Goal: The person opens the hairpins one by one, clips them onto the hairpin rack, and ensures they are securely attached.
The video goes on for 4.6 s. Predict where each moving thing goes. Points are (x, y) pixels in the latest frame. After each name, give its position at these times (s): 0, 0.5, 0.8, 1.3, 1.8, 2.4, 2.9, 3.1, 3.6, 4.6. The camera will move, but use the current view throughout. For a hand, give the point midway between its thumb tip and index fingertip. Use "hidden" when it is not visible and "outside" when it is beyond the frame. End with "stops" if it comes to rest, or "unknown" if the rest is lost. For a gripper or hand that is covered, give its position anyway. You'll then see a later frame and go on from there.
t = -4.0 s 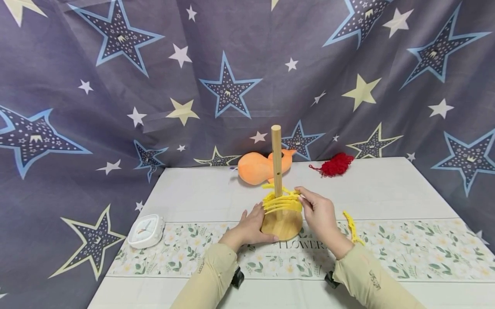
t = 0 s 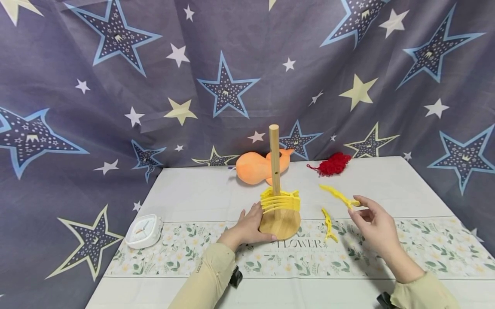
yellow hair clip: (340, 196) (324, 189) (315, 191) (308, 189) (295, 190) (281, 189) stops
right hand: (345, 202) (334, 196) (326, 195) (320, 191) (305, 189) (291, 188) (291, 189) (291, 188) (305, 188) (323, 216)

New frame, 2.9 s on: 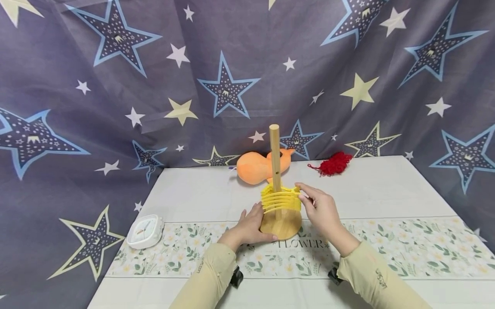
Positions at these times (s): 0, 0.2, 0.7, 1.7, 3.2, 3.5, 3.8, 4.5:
yellow hair clip: (328, 228) (328, 228) (328, 228) (328, 224) (330, 220) (329, 212) (334, 197) (327, 183)
right hand: (292, 189) (292, 187) (306, 188) (324, 216) (328, 234) (332, 220) (337, 206) (337, 188)

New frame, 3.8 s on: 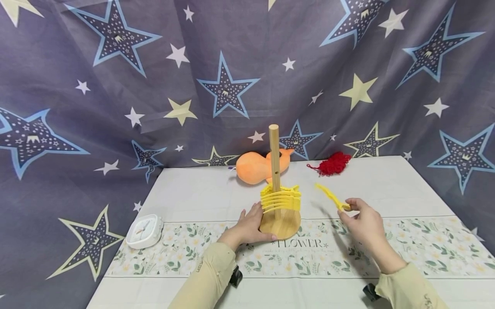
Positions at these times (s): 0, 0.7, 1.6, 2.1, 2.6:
yellow hair clip: (333, 197) (326, 182) (302, 183) (287, 184) (281, 184)
right hand: (336, 206) (336, 188) (315, 186) (298, 185) (290, 184)

